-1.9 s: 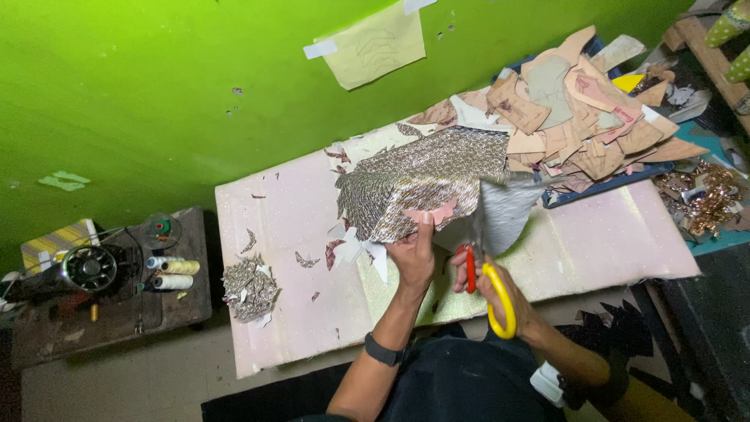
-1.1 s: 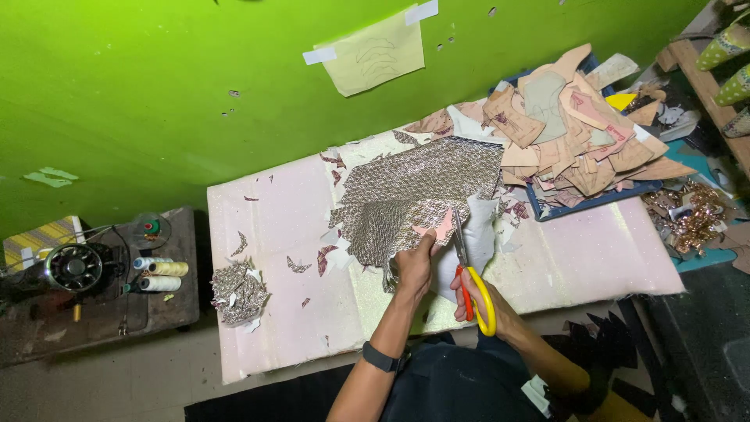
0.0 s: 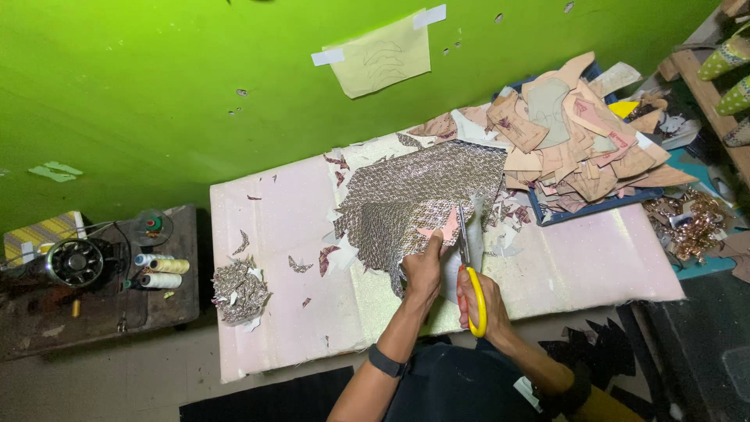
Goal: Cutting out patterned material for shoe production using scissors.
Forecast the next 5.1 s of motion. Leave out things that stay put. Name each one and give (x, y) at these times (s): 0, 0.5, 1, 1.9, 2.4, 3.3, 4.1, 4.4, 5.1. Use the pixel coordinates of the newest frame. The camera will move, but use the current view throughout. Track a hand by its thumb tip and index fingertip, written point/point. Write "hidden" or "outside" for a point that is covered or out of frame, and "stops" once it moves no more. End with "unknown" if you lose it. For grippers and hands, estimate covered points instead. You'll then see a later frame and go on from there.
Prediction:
scissors with yellow and red handles: (468, 270) (471, 270) (474, 269) (473, 273) (475, 273) (485, 285) (487, 292) (489, 292) (479, 288)
metallic patterned fabric sheet: (418, 204) (418, 204) (418, 204) (412, 206) (413, 207) (412, 214) (410, 220) stops
small pink pattern template: (443, 230) (442, 231) (440, 234) (429, 239) (427, 241) (408, 263) (401, 277) stops
left hand: (437, 234)/(443, 235) (436, 235)/(439, 235) (432, 235)/(435, 242) (419, 241)/(418, 238) (417, 243)/(414, 247) (399, 261)/(400, 247) (394, 275)/(396, 262) (396, 277)/(397, 266) (397, 278)/(403, 264)
right hand: (465, 269)/(460, 296) (469, 269)/(463, 293) (471, 269)/(472, 296) (478, 275)/(474, 299) (485, 274)/(478, 299) (485, 293)/(495, 302) (493, 310)/(502, 306) (499, 308)/(505, 306) (488, 309)/(494, 302)

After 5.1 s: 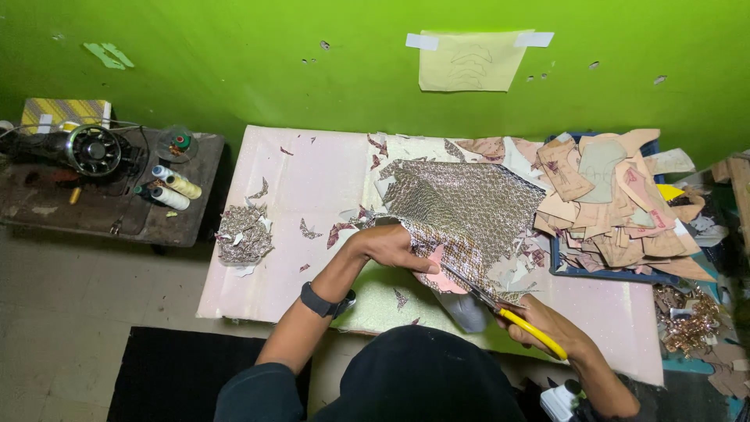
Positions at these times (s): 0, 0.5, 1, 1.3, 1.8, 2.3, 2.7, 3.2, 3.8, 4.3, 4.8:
scissors with yellow and red handles: (498, 309) (498, 306) (500, 300) (497, 298) (496, 297) (493, 295) (499, 291) (515, 297) (516, 287) (509, 284) (504, 281)
metallic patterned fabric sheet: (462, 220) (463, 219) (467, 215) (465, 214) (463, 211) (463, 213) (462, 212) (463, 214) (456, 213) (458, 212) (443, 209)
small pink pattern template: (439, 273) (446, 270) (463, 265) (469, 265) (471, 264) (475, 269) (471, 274) (442, 284) (439, 279) (441, 282) (440, 269)
left hand: (433, 271)/(439, 260) (439, 268)/(445, 255) (455, 268)/(459, 247) (462, 264)/(469, 249) (464, 266)/(469, 255) (469, 269)/(475, 257) (460, 274)/(438, 282) (436, 281)/(412, 282) (434, 276)/(423, 279) (427, 275)/(432, 283) (435, 269)/(439, 244)
right hand: (502, 332)/(507, 328) (500, 327)/(496, 305) (513, 320)/(504, 320) (508, 316)/(500, 316) (513, 317)/(496, 317) (510, 315)/(492, 317) (517, 310)/(503, 316) (530, 314)/(524, 318) (534, 307)/(529, 308) (527, 306)/(529, 304) (510, 300)/(509, 308)

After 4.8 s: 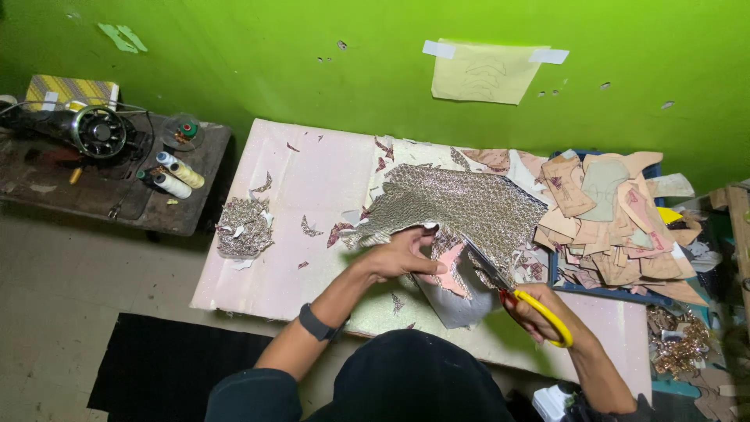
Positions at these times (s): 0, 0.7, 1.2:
scissors with yellow and red handles: (512, 291) (508, 307) (516, 314)
metallic patterned fabric sheet: (457, 213) (469, 215) (472, 220)
small pink pattern template: (450, 273) (435, 276) (437, 272)
left hand: (445, 273)/(450, 248) (432, 271)/(450, 225) (432, 267)/(448, 214)
right hand: (517, 310)/(514, 318) (518, 314)/(518, 341) (538, 325)/(521, 340)

